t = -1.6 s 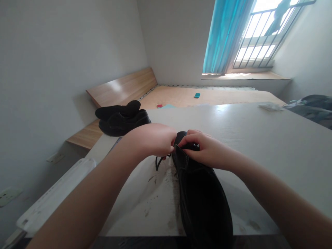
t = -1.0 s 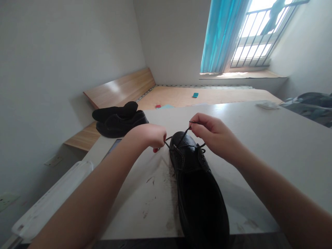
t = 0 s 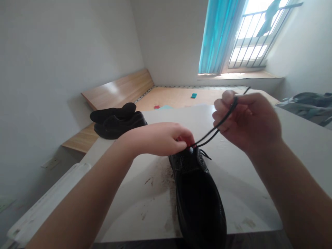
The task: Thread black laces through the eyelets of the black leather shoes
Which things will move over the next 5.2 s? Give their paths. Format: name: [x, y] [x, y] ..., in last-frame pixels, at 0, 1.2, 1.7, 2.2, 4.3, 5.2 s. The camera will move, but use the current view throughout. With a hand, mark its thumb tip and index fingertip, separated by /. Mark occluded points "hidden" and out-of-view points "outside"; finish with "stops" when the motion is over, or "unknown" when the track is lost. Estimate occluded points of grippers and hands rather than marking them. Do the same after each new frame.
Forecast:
black shoelace: [209, 136] [188, 138] [186, 137] [194, 141] hidden [196, 114]
black leather shoe: [197, 190] [197, 190] [197, 190] [197, 190] [204, 197] [200, 189]
left hand: [182, 144]/[192, 148] [187, 122]/[187, 124] [190, 121]/[188, 124] [200, 109]/[202, 114] [191, 137]/[192, 144] [209, 132]/[206, 131]
right hand: [224, 102]/[230, 106] [187, 122]/[188, 132] [185, 122]/[188, 133] [199, 112]/[197, 132] unknown

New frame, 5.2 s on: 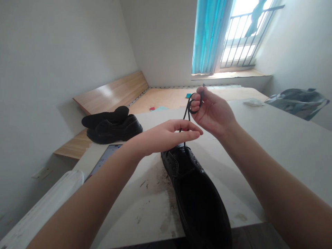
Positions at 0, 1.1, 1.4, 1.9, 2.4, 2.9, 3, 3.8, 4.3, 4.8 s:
black shoelace: [187, 116] [177, 138] [163, 139] [177, 148] [178, 148] [179, 151] [178, 152] [174, 150] [176, 149] [176, 148]
black leather shoe: [196, 194] [196, 194] [196, 194] [196, 194] [196, 194] [196, 194] [196, 194] [194, 183] stops
left hand: [198, 132]/[197, 131] [140, 80]/[138, 86] [121, 86]/[120, 86] [165, 143]/[164, 149] [164, 148]/[156, 161] [161, 152]/[157, 162] [158, 151]/[154, 160] [163, 151]/[157, 164] [167, 151]/[158, 164] [171, 156]/[164, 171]
right hand: [201, 87]/[200, 90] [205, 101]/[203, 101] [181, 124]/[182, 128] [198, 153]/[204, 153] [197, 156]/[202, 155] [193, 155]/[184, 154] [188, 152]/[184, 154] [196, 153]/[189, 155] [196, 153]/[188, 154] [194, 152]/[193, 157]

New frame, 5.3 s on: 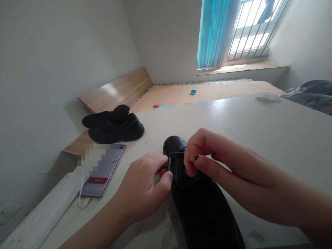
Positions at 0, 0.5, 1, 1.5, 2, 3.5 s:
black shoelace: [175, 154] [169, 161] [184, 154] [173, 164] [171, 163] [193, 163]
black leather shoe: [200, 201] [196, 208] [195, 201] stops
left hand: [170, 171]/[164, 181] [168, 171]/[162, 181] [157, 153]/[159, 173] [177, 169]/[176, 168] [176, 165]/[176, 165] [172, 171]/[182, 165]
right hand: [193, 156]/[189, 165] [179, 166]/[176, 169] [206, 125]/[213, 136] [180, 165]/[175, 168] [182, 160]/[181, 167] [173, 163]/[176, 154]

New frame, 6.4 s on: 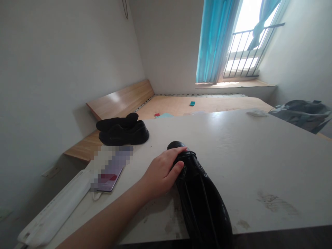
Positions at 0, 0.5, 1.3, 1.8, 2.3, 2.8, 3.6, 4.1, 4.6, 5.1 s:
black shoelace: hidden hidden [171, 135] [178, 153] [181, 155] [184, 156] [186, 154] [183, 153] [179, 152] [178, 152]
black leather shoe: [201, 196] [202, 196] [202, 196] [198, 190] [198, 190] [198, 190] [196, 188] [192, 185] [190, 180] [190, 180]
left hand: [183, 162]/[188, 150] [175, 165]/[188, 151] [173, 159]/[174, 168] [122, 125]/[123, 133] [148, 134]/[151, 136] [174, 163]/[162, 175] [177, 170]/[175, 167] [166, 170]/[173, 170] [180, 164]/[179, 167] [182, 167]/[182, 167]

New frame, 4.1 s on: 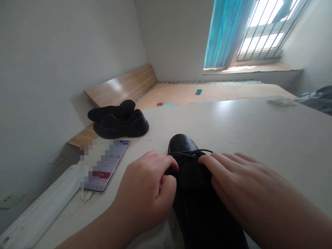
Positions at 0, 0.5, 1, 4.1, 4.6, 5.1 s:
black leather shoe: [200, 198] [200, 201] [200, 201] [204, 210] [205, 214] [208, 222]
left hand: [165, 175]/[175, 175] [185, 173]/[183, 178] [188, 182]/[188, 182] [201, 200]/[188, 160] [203, 203]/[192, 154] [201, 202]/[197, 190]
right hand: [222, 175]/[203, 176] [204, 171]/[196, 180] [195, 181]/[198, 194] unknown

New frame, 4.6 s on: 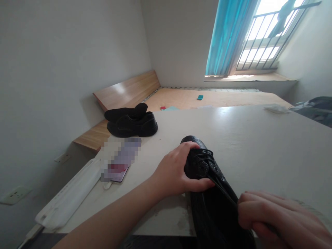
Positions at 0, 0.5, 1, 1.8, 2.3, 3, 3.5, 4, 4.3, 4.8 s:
black shoelace: hidden hidden [207, 147] [206, 134] [196, 140] [191, 135] [197, 144] [197, 144] [201, 145] [208, 155]
left hand: [213, 186]/[201, 149] [212, 183]/[209, 173] [213, 175]/[204, 147] [208, 140]/[208, 146] [198, 137]/[200, 146] [207, 148]/[203, 157] [199, 138]/[201, 137] [196, 137]/[206, 135] [196, 141]/[208, 142] [191, 132]/[176, 152]

